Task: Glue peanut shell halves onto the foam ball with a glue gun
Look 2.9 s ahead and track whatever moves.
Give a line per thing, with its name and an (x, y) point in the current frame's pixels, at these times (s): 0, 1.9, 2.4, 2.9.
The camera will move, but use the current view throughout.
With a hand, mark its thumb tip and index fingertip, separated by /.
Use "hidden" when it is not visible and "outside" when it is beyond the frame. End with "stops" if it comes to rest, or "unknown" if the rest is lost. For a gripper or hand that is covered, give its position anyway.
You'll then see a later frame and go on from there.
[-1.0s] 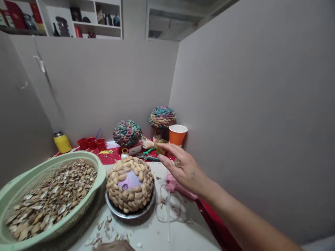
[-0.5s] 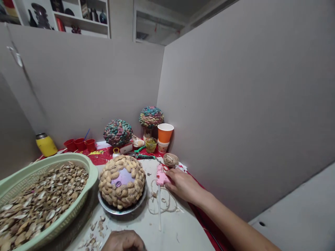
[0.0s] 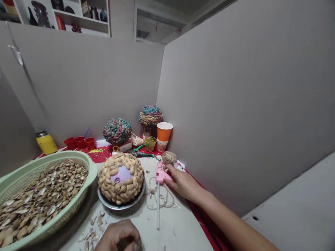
pink hot glue gun: (162, 174) (170, 174) (166, 171) (160, 158)
right hand: (167, 180)/(164, 171) (156, 178)/(154, 181) (157, 174)/(155, 177) (153, 159)/(155, 162)

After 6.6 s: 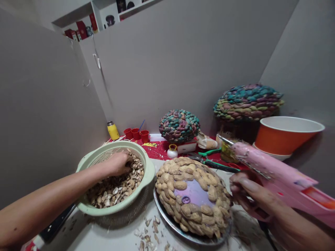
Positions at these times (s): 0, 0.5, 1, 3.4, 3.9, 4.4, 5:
pink hot glue gun: hidden hidden (287, 181) hidden hidden (316, 226) outside
peanut shell half: hidden hidden hidden hidden hidden (160, 201) outside
left hand: (133, 168)/(134, 162) (129, 158)/(129, 158) (128, 156)/(129, 154) (128, 159)/(129, 156) (130, 161)/(131, 159) (165, 202)/(158, 193) outside

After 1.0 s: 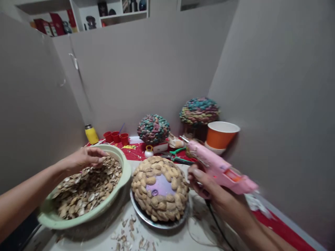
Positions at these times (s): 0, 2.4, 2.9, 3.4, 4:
pink hot glue gun: (219, 168) hidden hidden (226, 194) (232, 248)
peanut shell half: hidden hidden hidden (132, 197) outside
left hand: (107, 160)/(108, 158) (107, 163)/(108, 160) (109, 165)/(110, 163) (135, 196)/(131, 190) outside/(188, 241)

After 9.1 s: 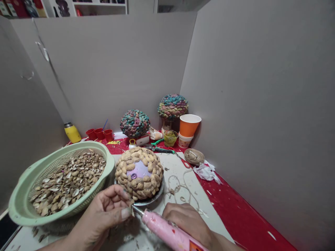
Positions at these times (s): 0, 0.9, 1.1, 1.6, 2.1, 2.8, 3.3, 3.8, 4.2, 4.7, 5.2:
pink hot glue gun: (170, 234) (169, 232) (170, 231) (171, 231) (172, 232) (172, 232) (172, 235) (171, 235) (171, 233) (178, 232) (186, 177)
peanut shell half: (131, 210) (132, 209) (132, 209) (133, 209) (131, 207) (131, 203) (132, 206) (132, 205) (130, 201) (126, 199) (115, 186)
left hand: (131, 209)/(127, 201) (132, 209)/(125, 198) (132, 211)/(125, 197) (131, 211)/(125, 197) (129, 206)/(123, 192) (128, 204)/(121, 190) (132, 209)/(123, 192) (131, 205)/(122, 191) (128, 202)/(119, 190) (123, 202)/(114, 188) (116, 190)/(109, 186)
right hand: outside/(170, 237) outside/(176, 242) (168, 247)/(178, 244) (166, 241)/(181, 244) (168, 241)/(180, 243) (168, 243)/(179, 243) (168, 249)/(180, 245) (163, 250)/(179, 244) (164, 247)/(178, 244) (165, 241)/(180, 239) (185, 180)/(191, 183)

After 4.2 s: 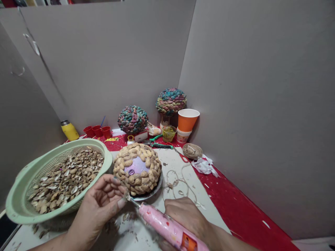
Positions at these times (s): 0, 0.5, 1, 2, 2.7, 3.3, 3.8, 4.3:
pink hot glue gun: (167, 227) (175, 226) (184, 171) (179, 171) (179, 171) (179, 171) (179, 171) hidden
peanut shell half: (127, 197) (123, 195) (112, 183) (122, 172) hidden hidden hidden hidden
left hand: (125, 198)/(116, 187) (120, 199)/(111, 184) (112, 187)/(105, 183) (119, 173)/(121, 180) (126, 171)/(126, 181) (126, 176)/(132, 178) (125, 174)/(133, 176) (117, 171)/(120, 156)
right hand: (161, 241)/(175, 236) (162, 235)/(177, 232) (182, 175)/(189, 177) (135, 176)/(130, 175) (138, 176)/(133, 178) (139, 176)/(133, 179) (140, 177)/(134, 181) (137, 177)/(132, 181)

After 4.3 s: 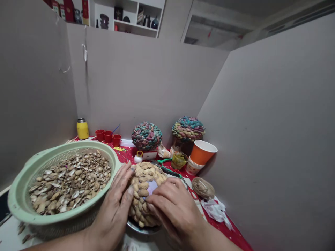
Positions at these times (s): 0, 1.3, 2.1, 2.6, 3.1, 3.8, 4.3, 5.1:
left hand: (130, 187)/(135, 170) (133, 194)/(142, 176) stops
right hand: (155, 203)/(147, 205) (143, 189)/(142, 198) (145, 193)/(143, 199) (148, 197)/(146, 199) (147, 196)/(147, 200) (147, 194)/(147, 203) (155, 190)/(148, 194) (154, 200)/(143, 198)

